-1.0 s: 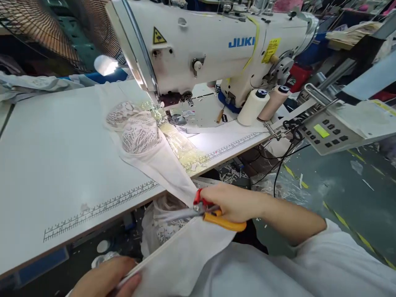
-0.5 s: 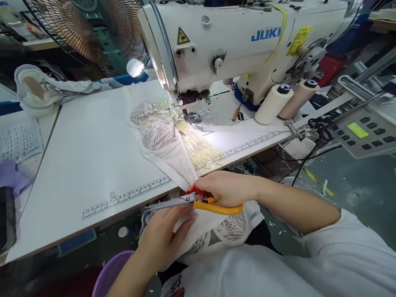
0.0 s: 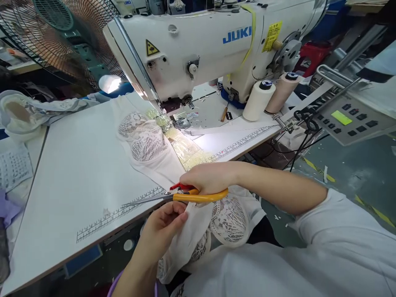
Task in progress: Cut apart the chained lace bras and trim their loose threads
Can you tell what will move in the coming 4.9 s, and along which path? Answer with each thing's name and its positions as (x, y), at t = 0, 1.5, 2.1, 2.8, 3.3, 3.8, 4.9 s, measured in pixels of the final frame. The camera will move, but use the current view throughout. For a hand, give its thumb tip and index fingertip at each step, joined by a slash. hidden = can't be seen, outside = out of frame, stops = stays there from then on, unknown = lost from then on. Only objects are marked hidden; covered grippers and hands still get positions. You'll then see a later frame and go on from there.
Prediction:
scissors with red and orange handles: (176, 195) (211, 221) (220, 216) (233, 210) (224, 221) (236, 209) (231, 212)
white lace bra: (189, 239) (184, 246) (202, 248) (206, 239) (193, 252) (202, 250) (207, 243)
left hand: (191, 211)/(184, 218) (182, 216)/(178, 224) (200, 225)/(197, 219) (192, 233)/(198, 238) (162, 246)/(176, 238) (183, 230)/(180, 209) (204, 210)/(201, 225)
right hand: (191, 202)/(194, 194) (207, 243)/(222, 228) unknown

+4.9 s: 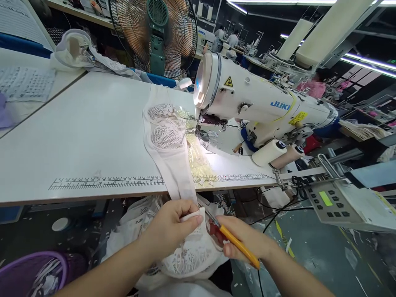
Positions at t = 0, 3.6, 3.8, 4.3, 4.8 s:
scissors with red and orange handles: (224, 231) (219, 204) (207, 202) (203, 207) (198, 212)
white lace bra: (168, 139) hidden hidden hidden (168, 243)
right hand: (224, 252)/(221, 240) (206, 216)/(209, 207) (196, 217)/(205, 213) unknown

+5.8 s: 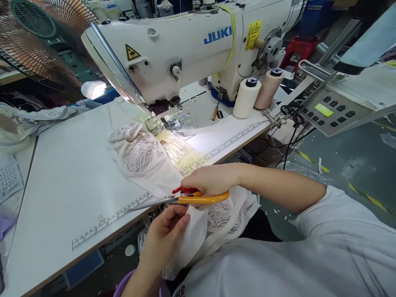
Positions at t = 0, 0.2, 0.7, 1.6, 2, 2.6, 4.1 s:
scissors with red and orange handles: (181, 198) (182, 203) (218, 222) (212, 224) (224, 214) (244, 178) hidden
white lace bra: (192, 235) (192, 238) (186, 239) (187, 247) (207, 242) (211, 226) (201, 253)
left hand: (191, 215)/(189, 214) (192, 213)/(195, 216) (181, 216)/(183, 224) (186, 218)/(185, 233) (198, 227)/(198, 212) (183, 226)/(187, 231) (192, 226)/(190, 207)
right hand: (195, 208)/(197, 197) (195, 210)/(194, 200) (219, 248)/(230, 225) (208, 245)/(223, 234) (212, 226)/(218, 215) (238, 185)/(240, 181) unknown

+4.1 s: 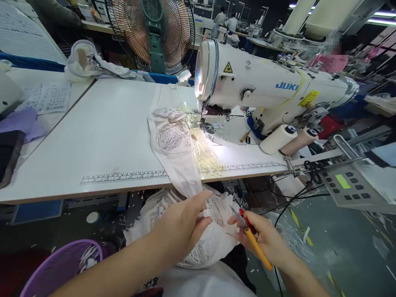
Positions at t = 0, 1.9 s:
white lace bra: (207, 239) (194, 236)
left hand: (204, 214)/(212, 196) (188, 211)/(194, 188)

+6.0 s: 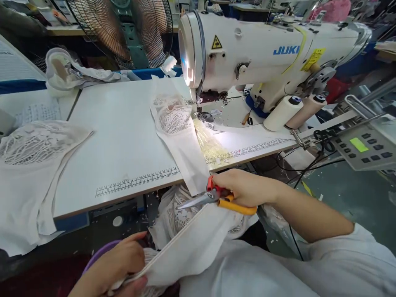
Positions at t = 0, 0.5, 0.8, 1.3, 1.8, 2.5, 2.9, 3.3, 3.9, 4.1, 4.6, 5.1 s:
scissors with red and orange handles: (217, 197) (195, 255) (193, 189) (187, 179) (183, 183) (215, 210) (209, 210) (210, 213) (223, 204) (226, 208) (251, 207) (255, 193)
white lace bra: (186, 247) (209, 248) (197, 225) (195, 218) (194, 219) (185, 224) (183, 226) (182, 229) (202, 239) (206, 249) (220, 230) (219, 219)
right hand: (220, 201)/(216, 202) (210, 241)/(211, 235) (198, 195)/(206, 189) (201, 186)/(205, 180) (196, 188)/(201, 183) (215, 231)/(225, 217) (205, 232)/(220, 220) (203, 228)/(218, 221) (213, 230)/(223, 211) (212, 228)/(215, 218) (240, 210)/(244, 209) (248, 198)/(245, 194)

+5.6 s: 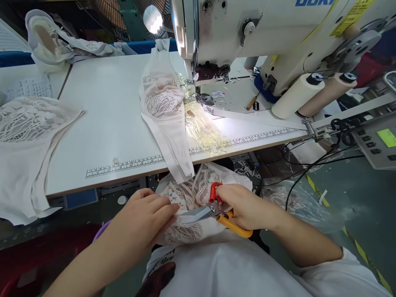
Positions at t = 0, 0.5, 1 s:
scissors with red and orange handles: (217, 210) (231, 217) (243, 192)
white lace bra: (189, 227) (187, 229) (212, 227)
left hand: (173, 214)/(180, 216) (165, 205)/(168, 189) (209, 198)/(217, 174)
right hand: (230, 214)/(229, 210) (227, 224)/(231, 220) (218, 197)/(225, 191)

